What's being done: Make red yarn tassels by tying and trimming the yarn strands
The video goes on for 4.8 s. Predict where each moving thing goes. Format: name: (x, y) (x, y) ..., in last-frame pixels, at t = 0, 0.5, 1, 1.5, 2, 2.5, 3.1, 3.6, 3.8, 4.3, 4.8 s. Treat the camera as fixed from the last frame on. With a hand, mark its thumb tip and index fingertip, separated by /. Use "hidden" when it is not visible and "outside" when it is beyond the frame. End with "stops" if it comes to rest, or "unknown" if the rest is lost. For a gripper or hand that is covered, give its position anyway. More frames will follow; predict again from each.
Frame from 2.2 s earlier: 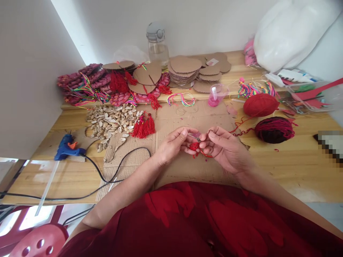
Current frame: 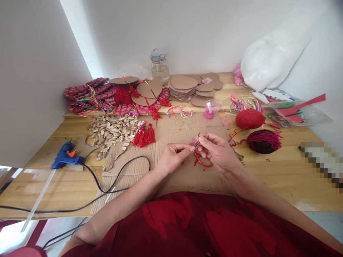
small red yarn tassel: (195, 146) (189, 147) (192, 148) (187, 145) (187, 147) (185, 145) (194, 145) (194, 143) (192, 147) stops
left hand: (195, 148)/(197, 151) (191, 142)/(193, 146) (194, 147)/(196, 150) (189, 141)/(190, 144) (191, 148)/(194, 149) (190, 142)/(191, 145) (192, 146)/(196, 152) (192, 147)/(194, 156) (180, 138)/(181, 129) (194, 148)/(196, 151) (193, 147)/(194, 156)
right hand: (198, 137)/(197, 140) (191, 147)/(191, 157) (194, 143)/(193, 143) (196, 140)/(189, 144) (190, 143)/(189, 142) (197, 137)/(193, 145) (194, 139)/(195, 143) (198, 135)/(202, 137) (196, 138)/(201, 140) (193, 140)/(197, 142) (198, 136)/(202, 137)

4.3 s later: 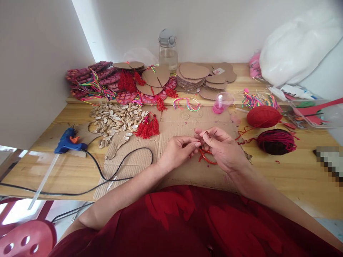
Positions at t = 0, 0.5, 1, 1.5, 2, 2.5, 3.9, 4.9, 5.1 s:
left hand: (202, 143)/(202, 146) (201, 142)/(200, 152) (200, 144)/(199, 130) (199, 141)/(202, 139) (200, 139)/(200, 143) (196, 138)/(196, 144) (198, 142)/(202, 148) (197, 140)/(197, 150) (197, 140)/(196, 150)
right hand: (202, 135)/(205, 137) (209, 131)/(212, 132) (200, 134)/(204, 136) (201, 133)/(204, 136) (200, 132)/(203, 135) (193, 138)/(189, 140) (198, 135)/(203, 140) (199, 133)/(202, 137) (203, 132)/(207, 134)

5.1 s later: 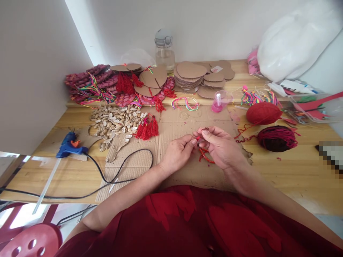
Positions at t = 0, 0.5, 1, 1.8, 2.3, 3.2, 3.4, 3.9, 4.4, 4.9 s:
small red yarn tassel: (199, 137) (202, 137) (197, 139) (196, 141) (194, 139) (190, 140) (189, 140) (189, 140) stops
left hand: (196, 140)/(196, 150) (188, 136)/(190, 131) (196, 139)/(200, 142) (185, 136)/(187, 124) (197, 141)/(201, 136) (190, 130)/(194, 141) (188, 128)/(192, 140) (188, 129)/(192, 139) (192, 134)/(194, 138) (194, 135)/(195, 138)
right hand: (202, 132)/(206, 134) (210, 125)/(213, 127) (196, 133)/(199, 134) (202, 130)/(206, 132) (194, 135)/(196, 136) (193, 128)/(198, 132) (191, 129)/(197, 133) stops

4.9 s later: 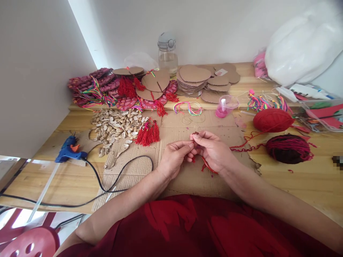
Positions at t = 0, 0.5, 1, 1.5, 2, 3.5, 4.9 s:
small red yarn tassel: (193, 146) (192, 144) (187, 140) (177, 134) (177, 134) (181, 137) (186, 141)
left hand: (197, 143)/(197, 146) (196, 143)/(196, 147) (190, 139)/(191, 144) (179, 132)/(181, 134) (178, 132)/(181, 135) (182, 135)/(185, 135) (191, 140)/(192, 142)
right hand: (192, 136)/(197, 140) (191, 135)/(196, 139) (187, 131)/(191, 134) (192, 115)/(188, 116) (187, 109)/(182, 108) (184, 148)/(189, 151) (186, 136)/(188, 138)

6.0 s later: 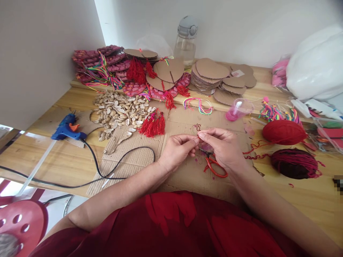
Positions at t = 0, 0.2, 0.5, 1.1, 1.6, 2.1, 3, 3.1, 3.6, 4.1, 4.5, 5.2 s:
left hand: (202, 139)/(202, 143) (202, 138)/(201, 142) (202, 139)/(201, 142) (196, 136)/(196, 138) (197, 136)/(195, 138) (199, 137)/(195, 138) (197, 141)/(199, 143) (197, 143)/(200, 146) (201, 139)/(201, 142) (197, 134)/(196, 137) (200, 137)/(199, 140) (198, 136)/(197, 139)
right hand: (198, 134)/(199, 134) (199, 134)/(198, 134) (199, 133)/(198, 134) (194, 148)/(196, 144) (200, 146)/(200, 148) (204, 145)/(203, 147) (211, 145)/(208, 148) (210, 145)/(206, 148) (202, 140)/(206, 142) (196, 146)/(199, 147) (198, 139)/(196, 137) (197, 143)/(200, 142)

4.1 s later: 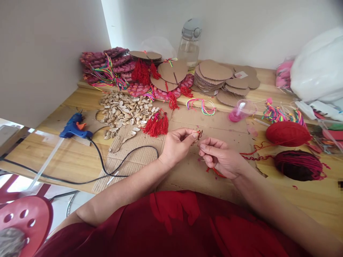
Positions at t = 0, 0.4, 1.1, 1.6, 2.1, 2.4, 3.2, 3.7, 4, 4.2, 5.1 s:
left hand: (200, 134)/(199, 137) (203, 137)/(202, 140) (202, 136)/(200, 139) (201, 138)/(201, 140) (203, 140)/(203, 143) (203, 140)/(203, 142) (204, 140)/(203, 141) (204, 140)/(203, 141) (204, 140)/(202, 142) (202, 135)/(199, 138) (197, 138)/(199, 138)
right hand: (199, 146)/(202, 147) (201, 139)/(199, 137) (200, 143)/(203, 142) (200, 138)/(198, 133) (202, 137)/(202, 138) (202, 137)/(202, 137) (203, 136)/(202, 137) (203, 137)/(204, 138) (203, 136)/(203, 137) (204, 138)/(206, 139) (204, 150)/(203, 155)

